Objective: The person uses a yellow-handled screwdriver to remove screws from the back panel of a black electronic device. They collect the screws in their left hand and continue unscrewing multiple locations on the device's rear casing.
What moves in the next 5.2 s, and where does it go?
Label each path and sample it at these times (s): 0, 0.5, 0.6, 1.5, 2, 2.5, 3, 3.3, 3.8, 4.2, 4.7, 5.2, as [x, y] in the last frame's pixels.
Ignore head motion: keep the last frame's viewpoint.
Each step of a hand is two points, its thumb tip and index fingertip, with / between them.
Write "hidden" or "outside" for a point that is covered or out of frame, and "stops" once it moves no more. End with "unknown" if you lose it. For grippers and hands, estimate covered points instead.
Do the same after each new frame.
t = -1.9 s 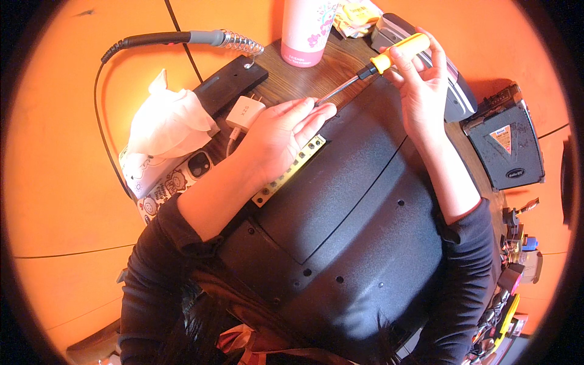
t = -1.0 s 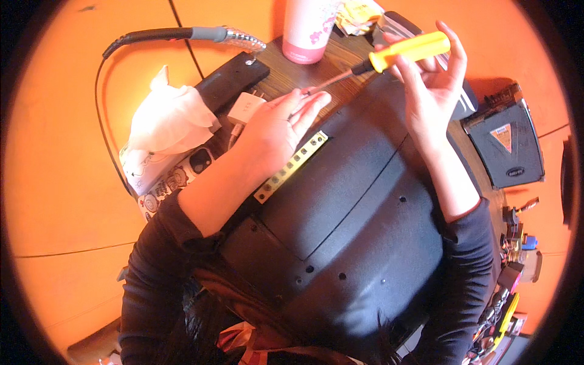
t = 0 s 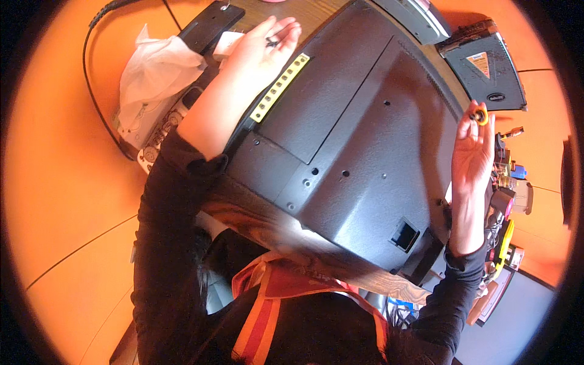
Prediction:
yellow-handled screwdriver: [479, 116] [452, 126] [448, 119] [444, 118] [451, 109] [446, 110] [439, 120] [433, 124] [424, 193] [413, 192] [413, 174] [412, 170]
bunch of small black screws: [271, 43] [282, 45] [282, 48] [261, 35] hidden hidden hidden [251, 36] hidden hidden hidden hidden
small black screw: [420, 67] [436, 153] [430, 146] [437, 146] [455, 127] [449, 129] [431, 167] [405, 177] [346, 180] [345, 171] stops
left hand: [272, 19]/[287, 23] [269, 23]/[293, 27] [264, 27]/[291, 29] [240, 13]/[265, 12] outside outside [254, 6]/[260, 8] [256, 8]/[259, 12] [258, 11]/[263, 13] [261, 10]/[268, 12] [263, 14]/[272, 16] [261, 14]/[270, 17]
right hand: [491, 121]/[481, 105] [469, 120]/[454, 96] [466, 114]/[452, 91] [457, 114]/[440, 91] [461, 107]/[442, 86] [460, 108]/[440, 88] [457, 109]/[438, 87] [458, 110]/[442, 86] [449, 239]/[469, 194] [424, 241]/[441, 187] [423, 204]/[432, 158] [434, 213]/[440, 165]

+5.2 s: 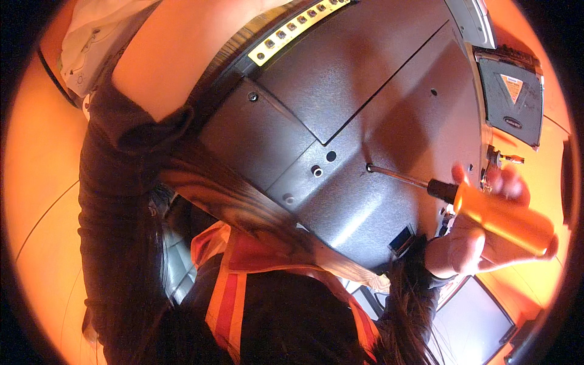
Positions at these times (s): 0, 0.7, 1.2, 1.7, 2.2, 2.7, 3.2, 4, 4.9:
yellow-handled screwdriver: [459, 197] [450, 207] hidden hidden hidden hidden [452, 199] [442, 210] [449, 204]
right hand: [471, 263]/[487, 203] [452, 243]/[463, 187] unknown

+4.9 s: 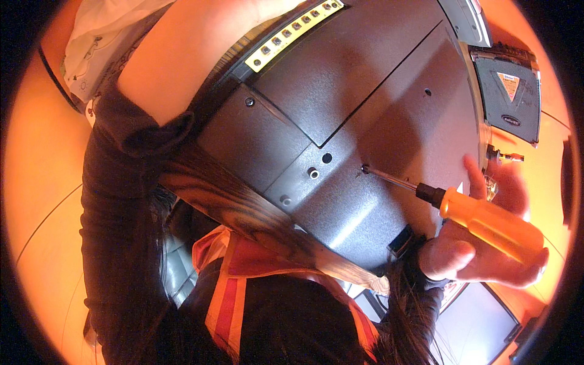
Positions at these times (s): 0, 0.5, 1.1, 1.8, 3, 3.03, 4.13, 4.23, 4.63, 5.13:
yellow-handled screwdriver: [447, 203] [427, 224] [437, 211] [441, 208] [412, 237] [413, 235] [474, 315] [453, 313] [398, 308] [381, 320]
left hand: outside outside outside outside outside outside outside [361, 120]/[407, 111] [373, 261]/[378, 254] [373, 271]/[378, 258]
right hand: [451, 237]/[491, 199] [428, 250]/[472, 211] [421, 249]/[465, 211] [433, 252]/[474, 214] [388, 273]/[421, 239] [389, 270]/[422, 233] [468, 321]/[482, 311] [449, 320]/[463, 307] [405, 319]/[416, 302] [384, 328]/[398, 319]

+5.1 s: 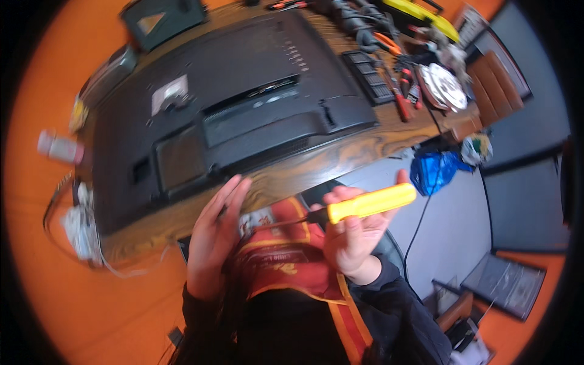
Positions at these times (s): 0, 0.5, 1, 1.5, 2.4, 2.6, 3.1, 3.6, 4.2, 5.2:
yellow-handled screwdriver: [328, 214] [328, 182] [351, 176] [375, 181] [410, 198] [409, 187] [322, 52] [250, 30] [275, 56] [267, 71]
bunch of small black screws: [222, 212] [244, 216] [246, 215] [223, 219] hidden hidden hidden hidden hidden hidden
small black screw: hidden hidden hidden hidden hidden hidden hidden [198, 95] [211, 106] [210, 104]
left hand: [218, 194]/[234, 178] [223, 199]/[256, 174] [235, 200]/[251, 177] [217, 202]/[233, 187] [210, 201]/[226, 176] [187, 200]/[202, 181] [153, 127]/[166, 131] [197, 81]/[197, 101] [206, 95]/[214, 110] [207, 96]/[209, 112]
right hand: [349, 217]/[404, 169] [342, 186]/[392, 144] [365, 182]/[405, 149] [392, 186]/[428, 163] [423, 212]/[467, 188] [420, 206]/[470, 173] [340, 50]/[393, 22] [256, 15]/outside [279, 42]/outside [256, 68]/[293, 18]

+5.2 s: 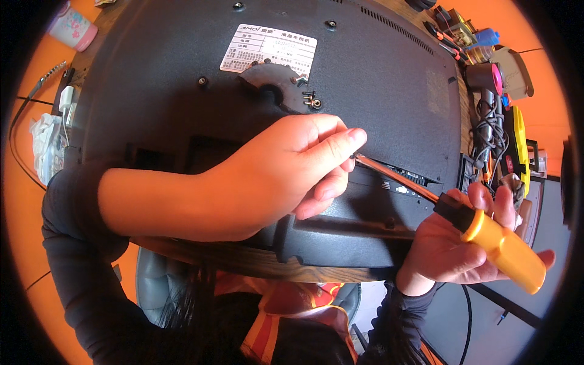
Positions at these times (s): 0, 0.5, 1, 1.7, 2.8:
yellow-handled screwdriver: [464, 219] [477, 198] [437, 181] [402, 200] [396, 184]
small black screw: [354, 156] [362, 149] [329, 183] [316, 177] [313, 176]
left hand: [357, 135]/[343, 168] [349, 110]/[360, 155] [332, 331]/[303, 302] [319, 325]/[299, 309] [338, 320]/[309, 300]
right hand: [482, 263]/[526, 200] [508, 250]/[543, 213] [484, 197]/[536, 148] [414, 225]/[461, 173] [424, 224]/[486, 169]

